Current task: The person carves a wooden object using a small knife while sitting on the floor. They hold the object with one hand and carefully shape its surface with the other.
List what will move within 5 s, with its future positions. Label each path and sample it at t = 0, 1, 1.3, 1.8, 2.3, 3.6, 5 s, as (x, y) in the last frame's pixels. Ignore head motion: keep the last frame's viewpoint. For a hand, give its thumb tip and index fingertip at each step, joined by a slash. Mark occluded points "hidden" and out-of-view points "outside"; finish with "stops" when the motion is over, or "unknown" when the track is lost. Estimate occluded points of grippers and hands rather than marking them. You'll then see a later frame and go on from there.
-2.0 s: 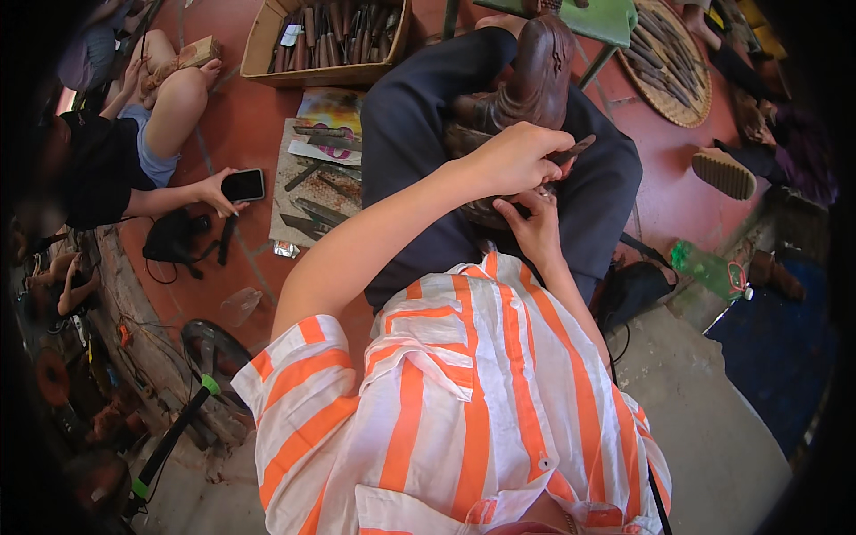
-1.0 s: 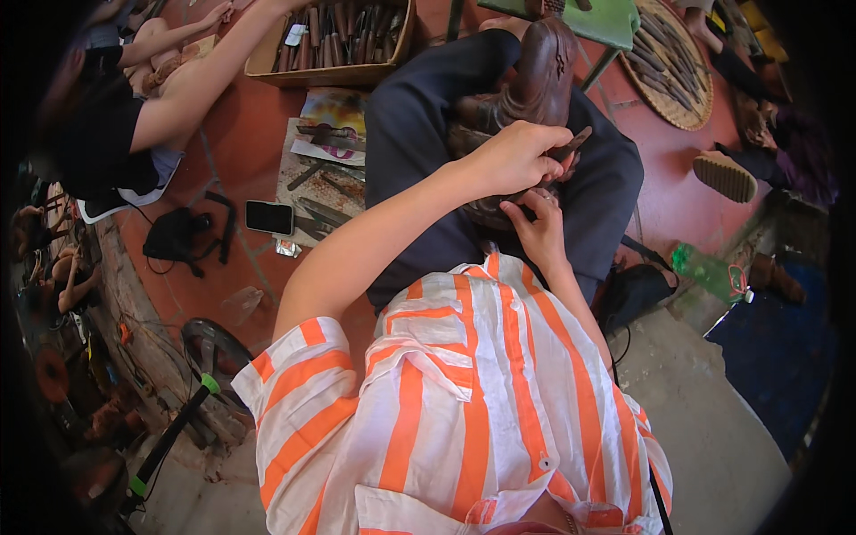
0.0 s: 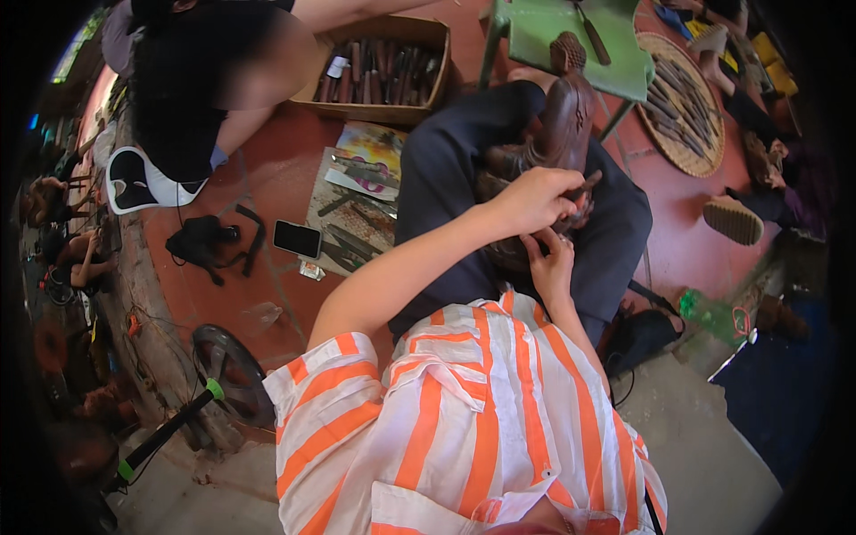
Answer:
left hand: (573, 208)/(571, 198) (342, 224)/(337, 219) (349, 218)/(340, 216) (362, 218)/(350, 213) (369, 220)/(357, 218) (356, 220)/(349, 218) (356, 217)/(350, 215)
right hand: (522, 238)/(532, 238) (669, 221)/(681, 206) (734, 265)/(777, 264) (625, 209)/(640, 198) (625, 211)/(640, 201) (620, 206)/(635, 195) (618, 205)/(632, 194)

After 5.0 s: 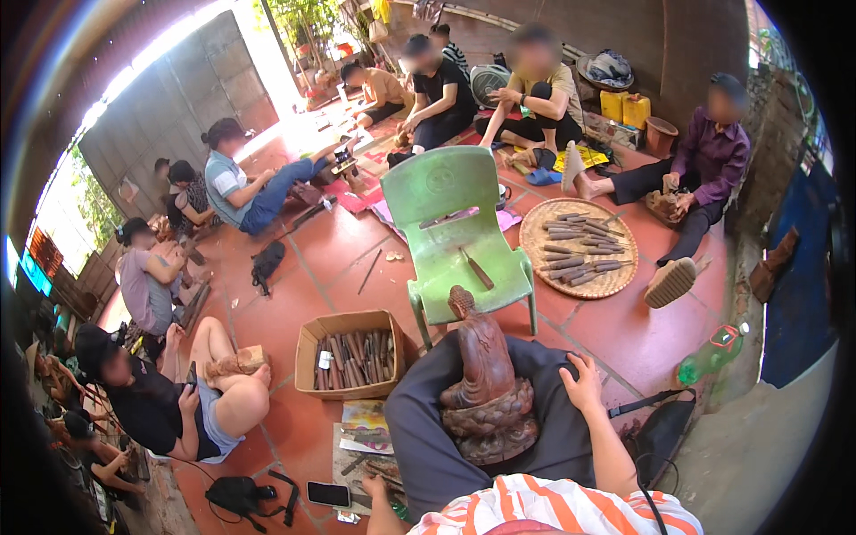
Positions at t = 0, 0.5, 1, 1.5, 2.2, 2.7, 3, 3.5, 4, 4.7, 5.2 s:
left hand: (379, 471)/(375, 471) (378, 475)/(372, 475) (380, 477)/(376, 476) (379, 476)/(372, 475) (378, 485)/(366, 482) (381, 478)/(371, 480) (377, 503)/(374, 506) (383, 506)/(383, 511) (398, 501)/(397, 507) (386, 498)/(376, 502) (391, 496)/(379, 499)
right hand: (563, 370)/(572, 354) (566, 370)/(574, 354) (567, 369)/(576, 353) (569, 368)/(577, 352) (575, 364)/(579, 349) stops

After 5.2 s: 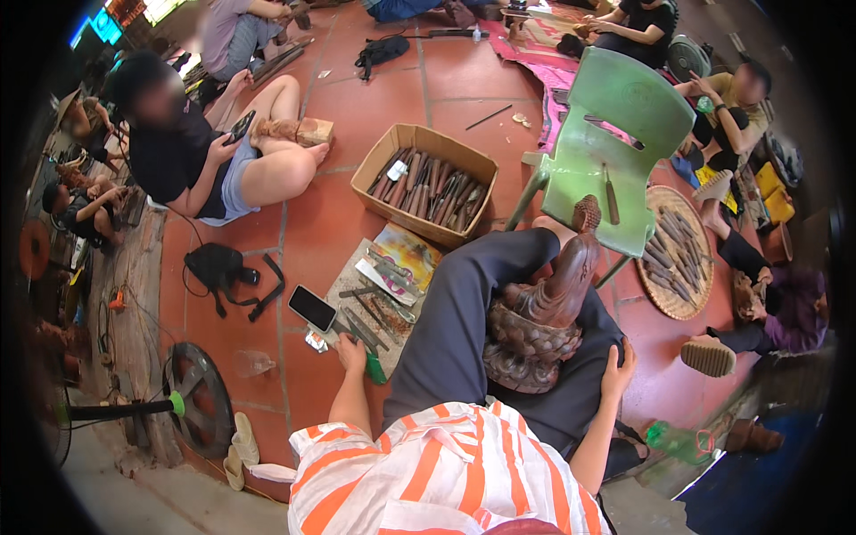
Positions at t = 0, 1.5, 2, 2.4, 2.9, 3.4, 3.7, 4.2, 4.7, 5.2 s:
long flat steel carving knife: hidden (364, 271) (554, 348) (580, 351) (606, 349) (609, 349) (610, 348) (608, 350) (615, 352) (601, 389)
left hand: (362, 340)/(349, 336) (379, 294)/(371, 301) (544, 371)/(535, 366) (581, 355)/(587, 333) unknown
right hand: (616, 347)/(626, 338) (588, 362)/(610, 350) (531, 380)/(532, 381) (547, 377)/(543, 371) (571, 369)/(568, 363) (574, 367)/(572, 361) (574, 368)/(571, 361) (573, 369)/(570, 362) (579, 369)/(576, 363) (580, 391)/(576, 394)

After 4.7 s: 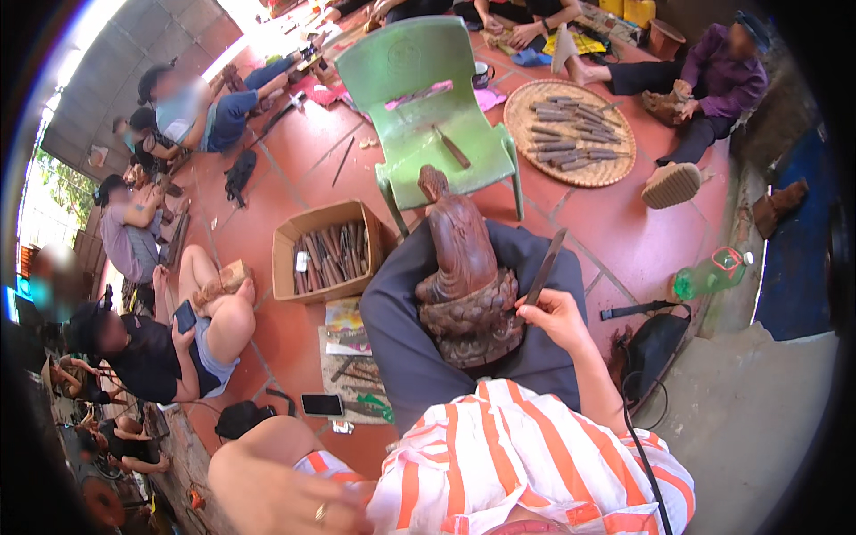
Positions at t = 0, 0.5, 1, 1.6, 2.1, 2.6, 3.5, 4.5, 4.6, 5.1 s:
long flat steel carving knife: (544, 269) (568, 305) (543, 341) (552, 345) (554, 331) (553, 326) (553, 327) (564, 367) (562, 364) (557, 358)
left hand: outside (482, 391)/(481, 383) (520, 396)/(520, 384) (523, 412)/(504, 350) (526, 408)/(512, 346) (528, 405)/(511, 343) (526, 404)/(515, 345) (520, 414)/(518, 360) (518, 413)/(511, 356) (519, 413)/(506, 351)
right hand: (521, 309)/(517, 305) (550, 321)/(550, 326) (516, 347)/(519, 346) (510, 351)/(511, 350) (511, 343)/(513, 343) (512, 341)/(514, 340) (512, 342)/(514, 341) (525, 349)/(525, 351) (521, 351)/(520, 354) (516, 349)/(514, 349)

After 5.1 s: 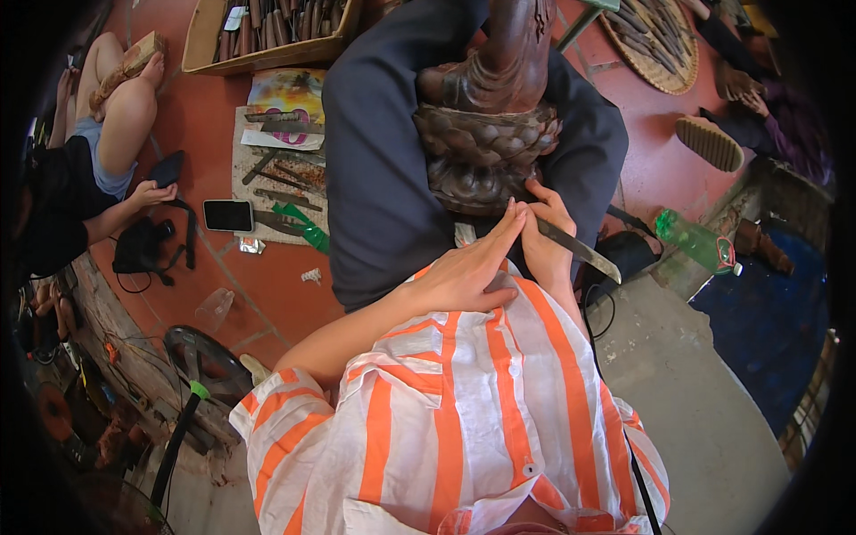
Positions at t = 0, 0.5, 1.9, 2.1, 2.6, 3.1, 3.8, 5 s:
long flat steel carving knife: (571, 245) (576, 235) (583, 224) (584, 236) (559, 256) (569, 251) (570, 243) (583, 198)
left hand: (506, 295)/(519, 209) (509, 293)/(526, 208) (513, 283)/(538, 210) (509, 296)/(536, 222) (502, 296)/(523, 216) (504, 294)/(531, 216) (500, 294)/(529, 218) (514, 290)/(543, 217)

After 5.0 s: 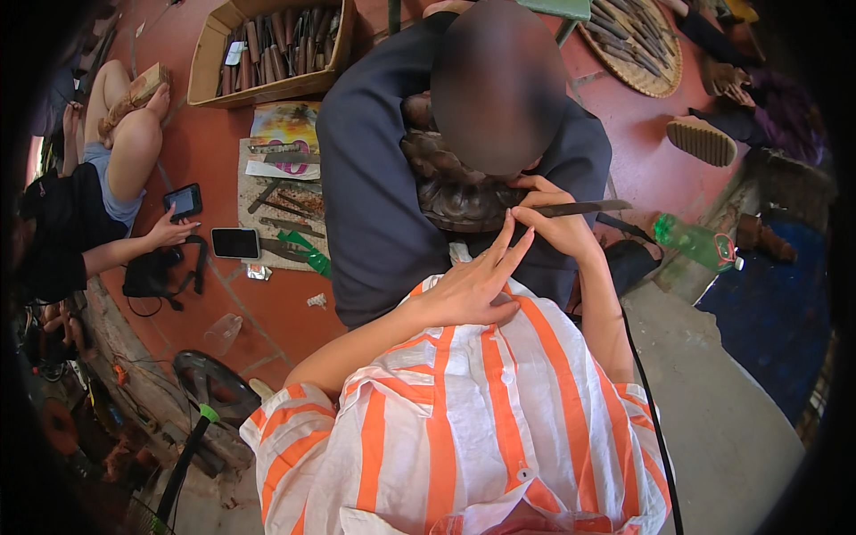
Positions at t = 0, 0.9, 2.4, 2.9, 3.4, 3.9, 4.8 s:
long flat steel carving knife: (571, 209) (562, 185) (562, 181) (564, 191) (564, 189) (564, 190) (563, 203)
left hand: (509, 305)/(532, 230) (517, 290)/(533, 219) (511, 281)/(531, 216) (510, 288)/(532, 234) stops
right hand: (520, 214)/(517, 210) (512, 201)/(508, 194) stops

